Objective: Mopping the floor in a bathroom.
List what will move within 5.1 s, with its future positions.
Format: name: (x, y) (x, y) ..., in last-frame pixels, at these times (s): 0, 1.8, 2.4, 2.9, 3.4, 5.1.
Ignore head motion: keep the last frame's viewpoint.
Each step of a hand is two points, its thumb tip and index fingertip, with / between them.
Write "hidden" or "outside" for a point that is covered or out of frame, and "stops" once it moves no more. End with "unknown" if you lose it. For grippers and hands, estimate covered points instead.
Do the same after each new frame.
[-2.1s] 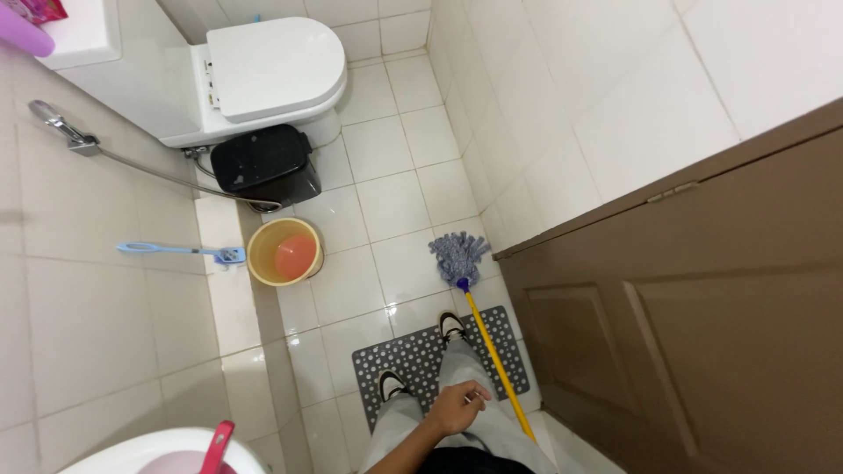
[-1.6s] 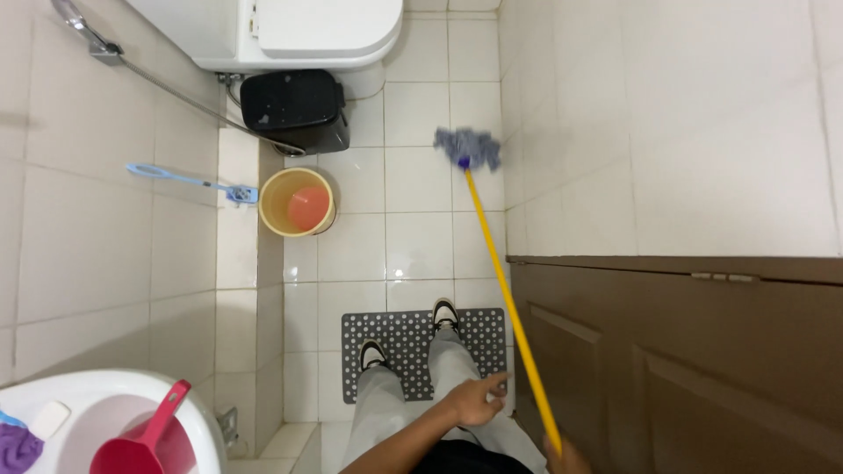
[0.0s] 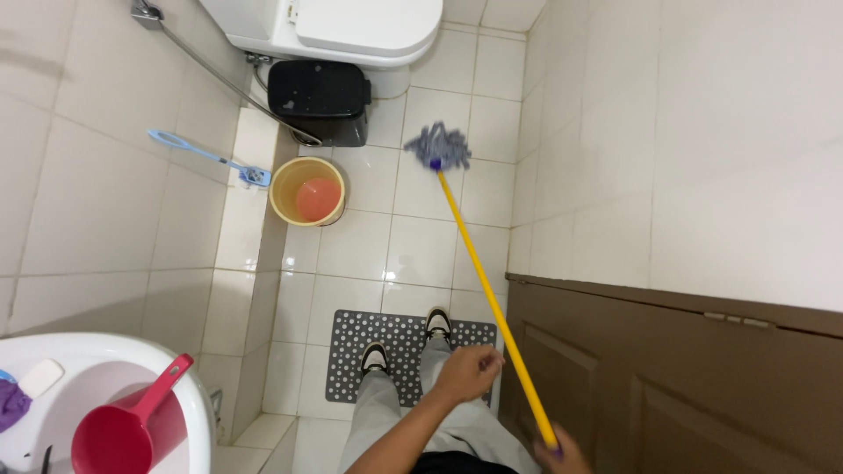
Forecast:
yellow-handled gray string mop: (478, 267) (492, 221) (480, 239) hidden hidden (524, 253)
left hand: (499, 362)/(499, 362) (486, 327)/(489, 326) (418, 391)/(421, 390) (455, 419)/(455, 419) (475, 355)/(479, 356) (469, 372)/(467, 373)
right hand: (536, 441)/(539, 422) (508, 369)/(507, 375) (508, 391)/(512, 380) unknown

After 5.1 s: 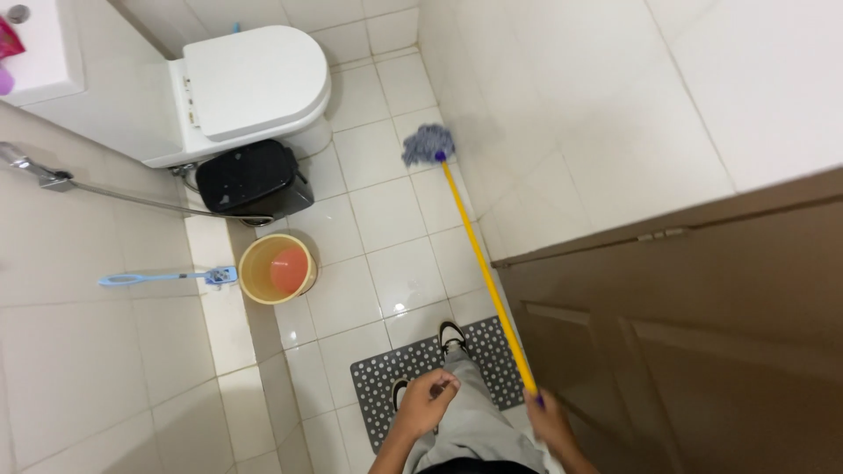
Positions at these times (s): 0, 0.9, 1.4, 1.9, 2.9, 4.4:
yellow-handled gray string mop: (477, 249) (502, 317) (518, 332) (537, 349) (516, 408) outside
left hand: (456, 384)/(456, 386) (471, 446)/(474, 444) outside (535, 443)/(549, 430) (584, 424)/(558, 429) outside
right hand: (526, 391)/(527, 403) outside unknown

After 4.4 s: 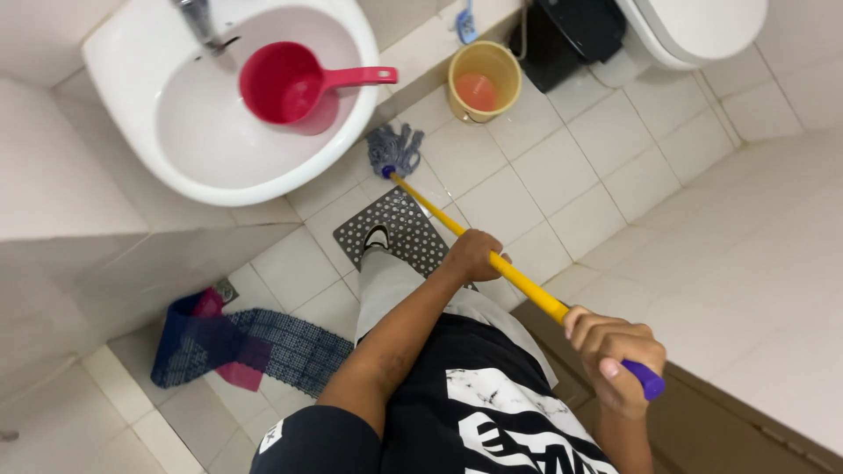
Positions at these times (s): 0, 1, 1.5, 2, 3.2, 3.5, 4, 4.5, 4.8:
yellow-handled gray string mop: (457, 229) (461, 219) (403, 245) (344, 287) (268, 375) (253, 458) (247, 414) (257, 416) (269, 459)
left hand: (505, 256)/(485, 261) (500, 254)/(487, 256) (468, 271)/(458, 273) (423, 290)/(413, 298) (362, 323)/(352, 343) (352, 389)/(342, 410) (350, 349)/(343, 370) (352, 341)/(344, 362) (363, 375)/(355, 397)
right hand: (602, 363)/(605, 376) (512, 401)/(530, 410) (524, 414)/(547, 407) (495, 411)/(512, 411) outside outside outside outside outside

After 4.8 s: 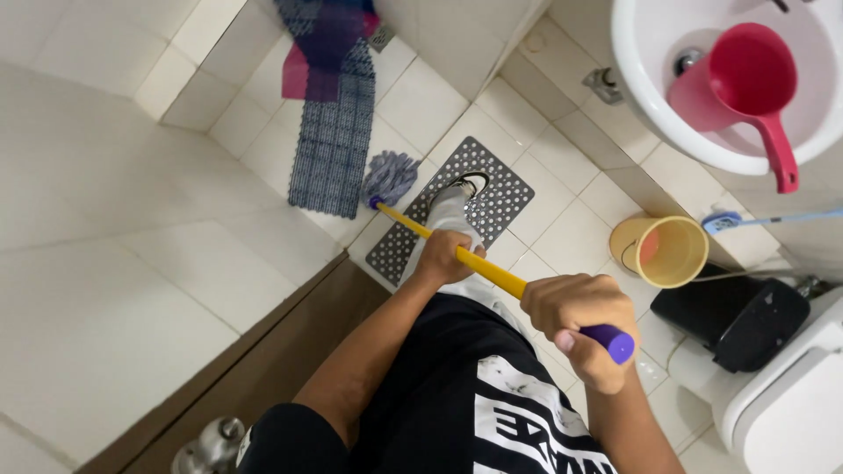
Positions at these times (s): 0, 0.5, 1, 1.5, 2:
yellow-handled gray string mop: (427, 234) (439, 254) (503, 202) (414, 276) (468, 288)
left hand: (483, 251)/(456, 260) (498, 270)/(472, 283) (557, 229)/(525, 236) (474, 288)/(454, 289) (505, 305)/(476, 308)
right hand: (559, 344)/(581, 345) (595, 428)/(614, 423) (608, 429)/(631, 431) (561, 377)/(583, 382) (634, 446)/(653, 453)

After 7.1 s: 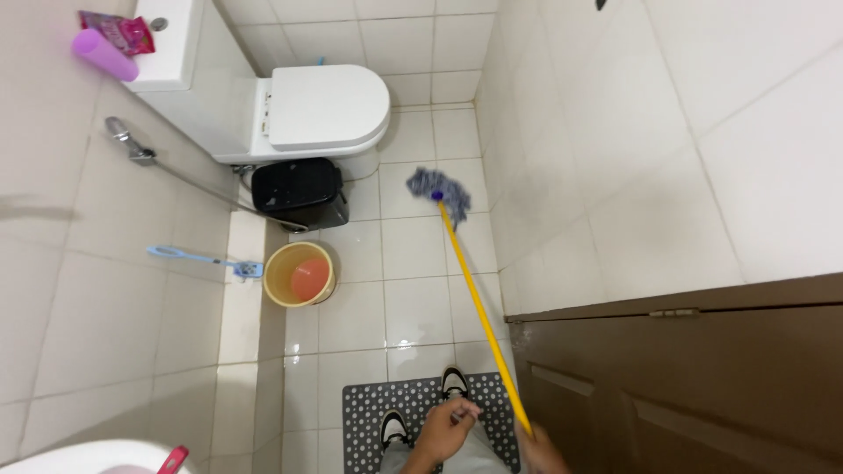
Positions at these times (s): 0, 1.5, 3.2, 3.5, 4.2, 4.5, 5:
yellow-handled gray string mop: (472, 287) hidden hidden (498, 408) (504, 303) (488, 441) outside
left hand: (473, 415)/(477, 415) outside outside outside outside outside outside

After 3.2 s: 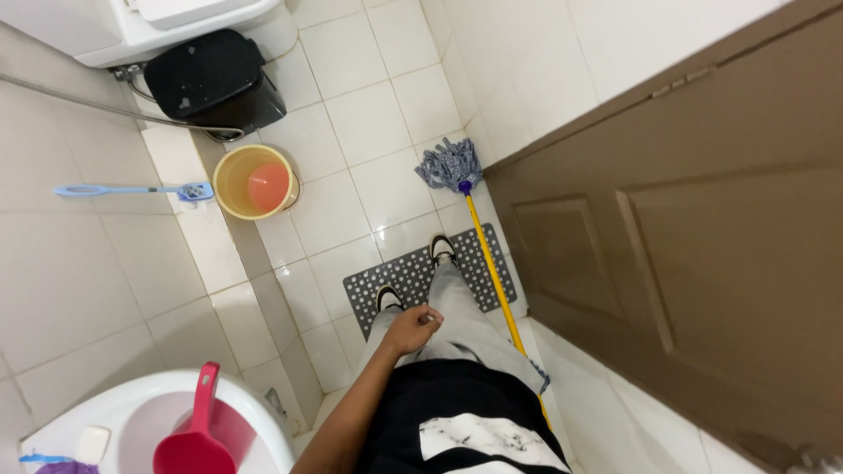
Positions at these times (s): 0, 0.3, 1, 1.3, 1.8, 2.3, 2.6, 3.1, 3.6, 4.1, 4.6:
yellow-handled gray string mop: hidden (483, 203) (468, 70) (480, 205) (455, 345) (417, 337) (392, 368) (432, 348) (436, 395) (356, 427) (434, 409)
left hand: (438, 321)/(438, 319) (460, 278)/(461, 275) (442, 276)/(444, 274) (448, 331)/(450, 319) (507, 370)/(491, 357) (491, 332)/(477, 339) (455, 340)/(451, 341) (500, 316)/(494, 325) (513, 390)/(495, 395) (435, 398)/(428, 406) (490, 378)/(484, 401)

